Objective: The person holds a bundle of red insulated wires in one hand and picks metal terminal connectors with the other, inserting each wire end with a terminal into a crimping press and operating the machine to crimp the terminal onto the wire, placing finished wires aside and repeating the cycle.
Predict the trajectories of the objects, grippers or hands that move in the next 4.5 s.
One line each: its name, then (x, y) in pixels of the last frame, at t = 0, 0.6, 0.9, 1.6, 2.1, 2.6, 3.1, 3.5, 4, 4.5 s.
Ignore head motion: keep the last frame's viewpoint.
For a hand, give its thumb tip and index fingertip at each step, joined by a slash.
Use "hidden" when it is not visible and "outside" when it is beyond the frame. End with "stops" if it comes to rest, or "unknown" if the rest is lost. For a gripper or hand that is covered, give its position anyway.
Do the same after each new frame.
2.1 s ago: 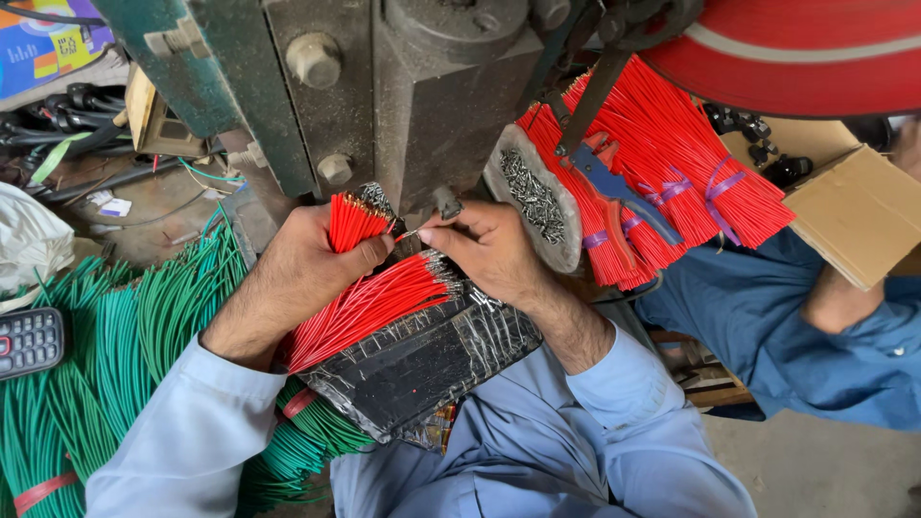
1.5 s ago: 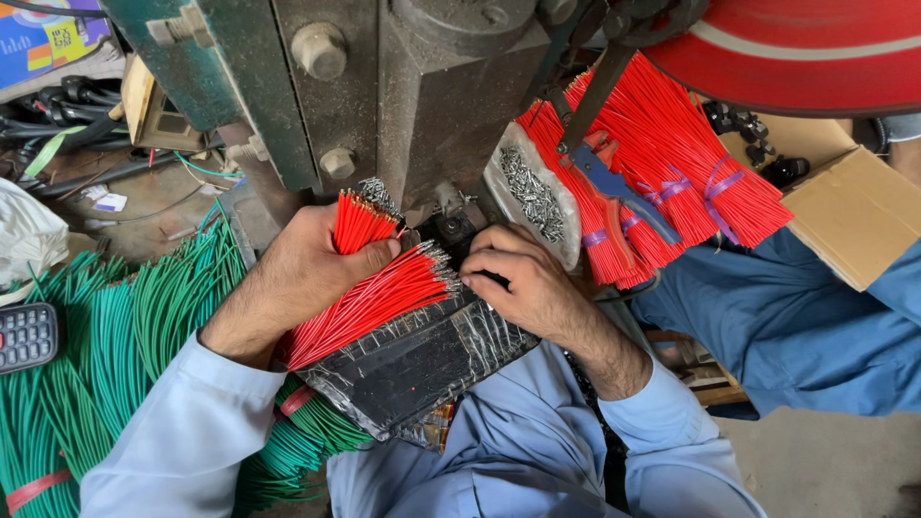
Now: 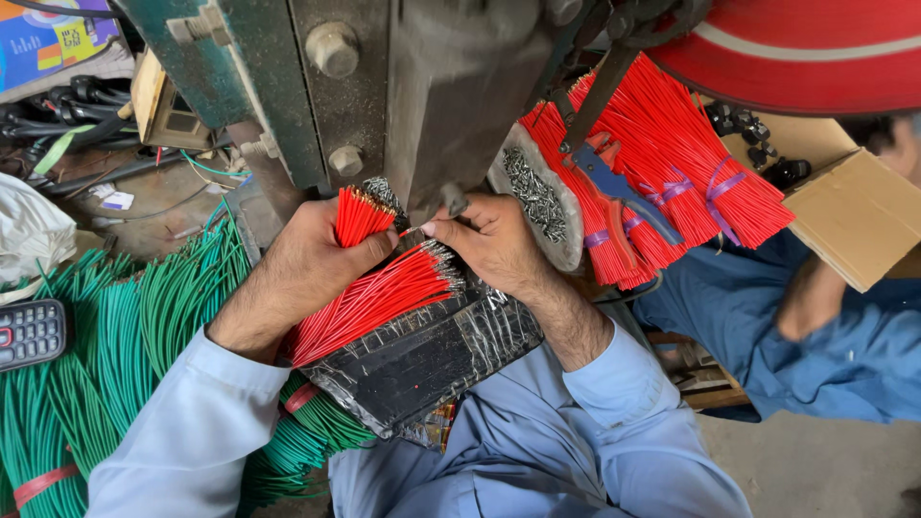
left hand: (392, 236)/(392, 237) (392, 243)/(393, 233) (403, 257)/(398, 232) (394, 245)/(394, 238) (390, 239)/(392, 234) (391, 239)/(394, 235) (400, 248)/(400, 248) (397, 247)/(395, 239) (397, 240)/(394, 234) (391, 237)/(396, 235)
right hand: (429, 229)/(432, 229) (484, 277)/(474, 270) (480, 276)/(476, 268) (469, 220)/(458, 215) (433, 224)/(434, 222) (429, 226)/(429, 224) (466, 251)/(460, 239) (483, 248)/(472, 231) (442, 223)/(442, 213) (431, 230)/(430, 227)

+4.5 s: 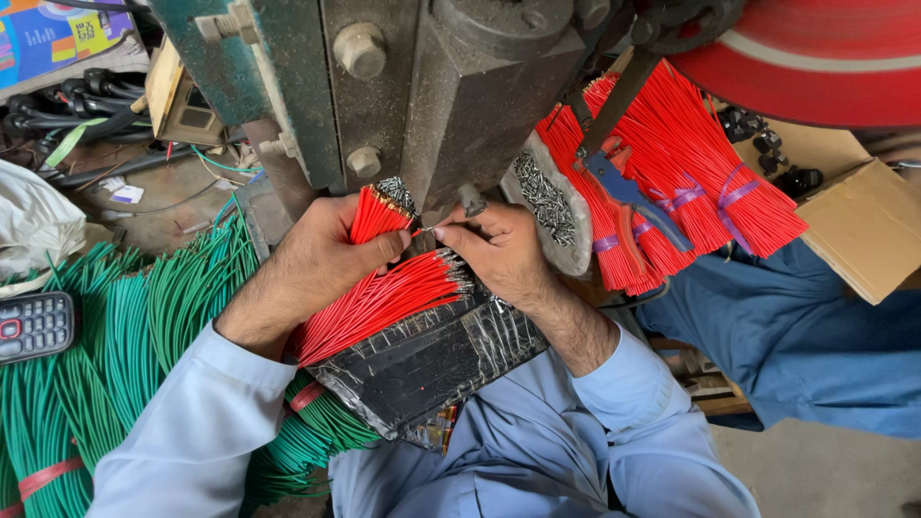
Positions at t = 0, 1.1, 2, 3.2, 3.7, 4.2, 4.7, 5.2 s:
left hand: (403, 240)/(408, 238) (413, 250)/(413, 245) (409, 245)/(409, 240) (416, 258)/(410, 247) (414, 253)/(408, 245) (402, 241)/(405, 234) (406, 242)/(406, 237) (412, 245)/(412, 243)
right hand: (444, 233)/(442, 230) (494, 284)/(493, 274) (492, 239)/(483, 227) (476, 252)/(466, 243) (504, 254)/(498, 245) (451, 227)/(450, 225) (444, 232)/(443, 230) (509, 267)/(510, 250)

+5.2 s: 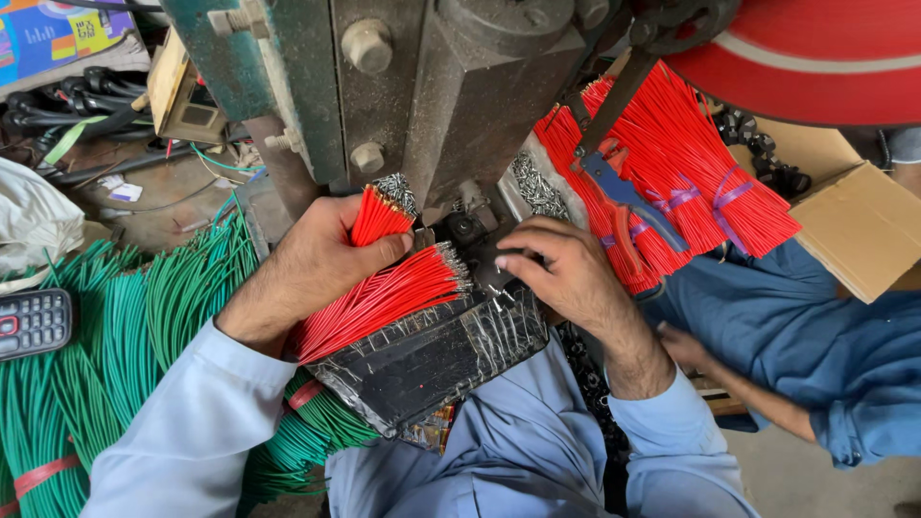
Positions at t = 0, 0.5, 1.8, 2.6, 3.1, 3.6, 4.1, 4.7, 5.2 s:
right hand: (504, 265)/(505, 248) (499, 244)/(495, 238) (493, 275)/(485, 264) (453, 226)/(452, 215) (441, 227)/(436, 224) (499, 272)/(490, 263) (503, 273)/(505, 266) (447, 225)/(444, 225) (438, 228)/(440, 228)

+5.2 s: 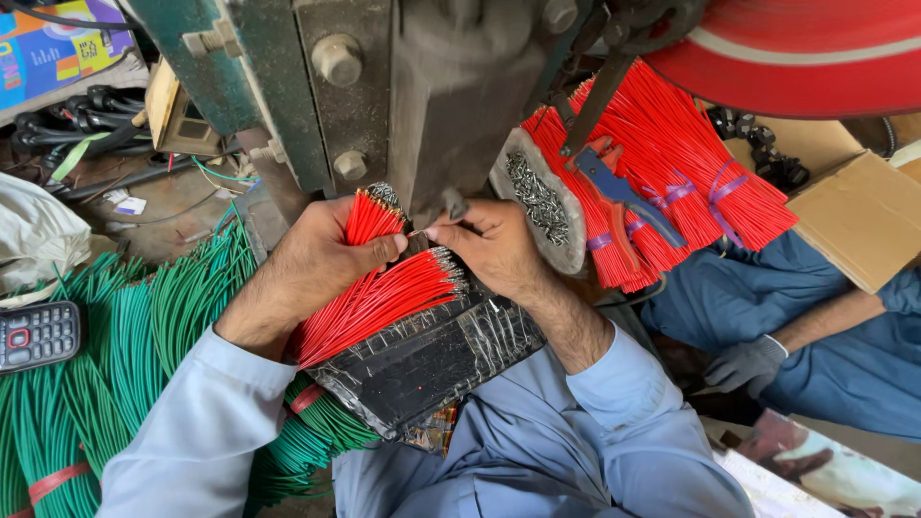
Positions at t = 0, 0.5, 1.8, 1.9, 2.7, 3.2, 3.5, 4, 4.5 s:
bundle of red wires: (368, 294) (371, 293) (371, 296) (370, 297) (372, 297) (372, 295) (371, 298) (377, 310) (376, 310)
left hand: (402, 243)/(398, 243) (407, 249)/(408, 241) (401, 241)/(401, 240) (410, 254)/(408, 242) (402, 248)/(402, 250) (402, 244)/(402, 245) (404, 252)/(407, 244) (415, 260)/(415, 252) (416, 260)/(414, 251)
right hand: (434, 232)/(435, 232) (495, 309)/(490, 292) (440, 238)/(434, 232) (456, 253)/(446, 241) (553, 194)/(549, 184) (506, 290)/(498, 280) (512, 266)/(499, 261) (515, 269)/(509, 251) (519, 261)/(512, 248)

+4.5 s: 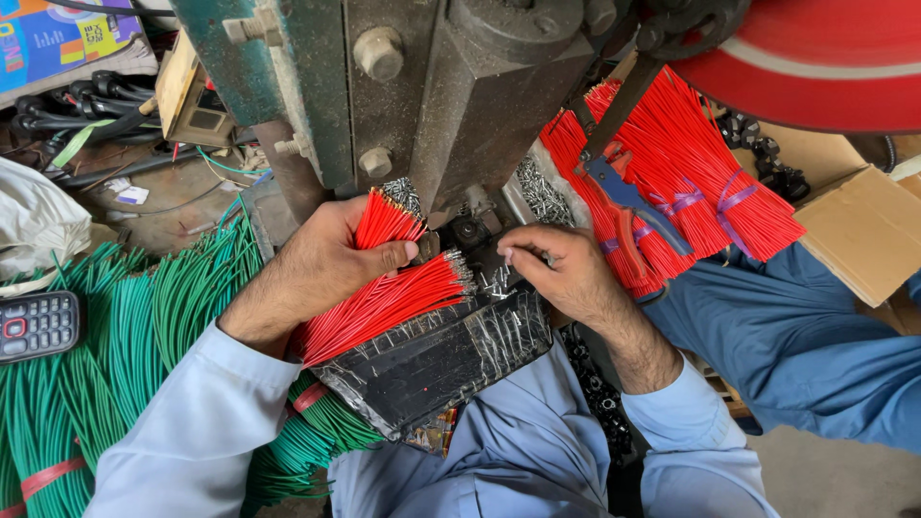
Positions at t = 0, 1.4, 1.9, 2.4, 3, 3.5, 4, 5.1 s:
right hand: (510, 255)/(505, 242) (447, 235)/(446, 229) (447, 232)/(451, 224) (459, 227)/(455, 225) (442, 234)/(448, 237) (467, 254)/(460, 244) (500, 284)/(501, 272) (446, 234)/(448, 235)

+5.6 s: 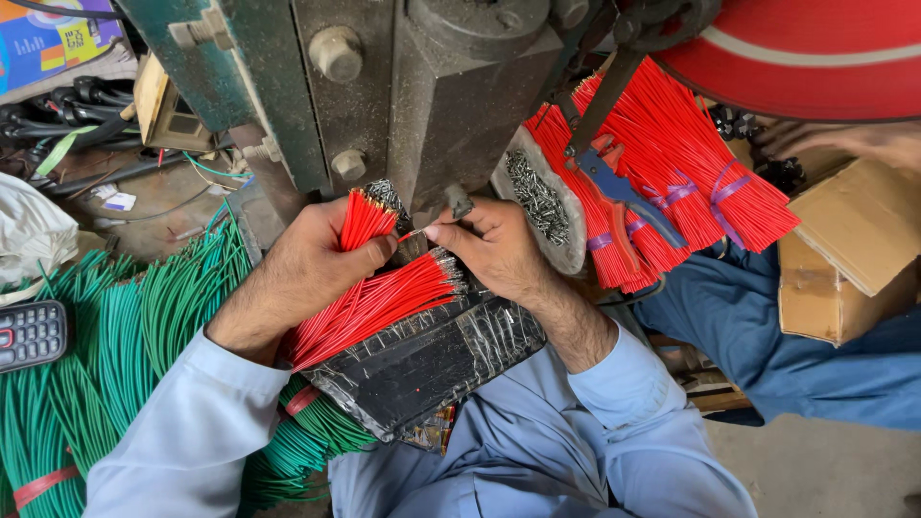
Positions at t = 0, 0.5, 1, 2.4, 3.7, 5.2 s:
left hand: (393, 243)/(396, 239) (402, 249)/(402, 243) (398, 249)/(399, 246) (408, 260)/(402, 251) (402, 252)/(402, 241) (393, 243)/(398, 233)
right hand: (434, 233)/(435, 232) (509, 270)/(505, 254) (484, 232)/(475, 224) (501, 251)/(498, 241) (505, 276)/(502, 266) (431, 232)/(430, 229)

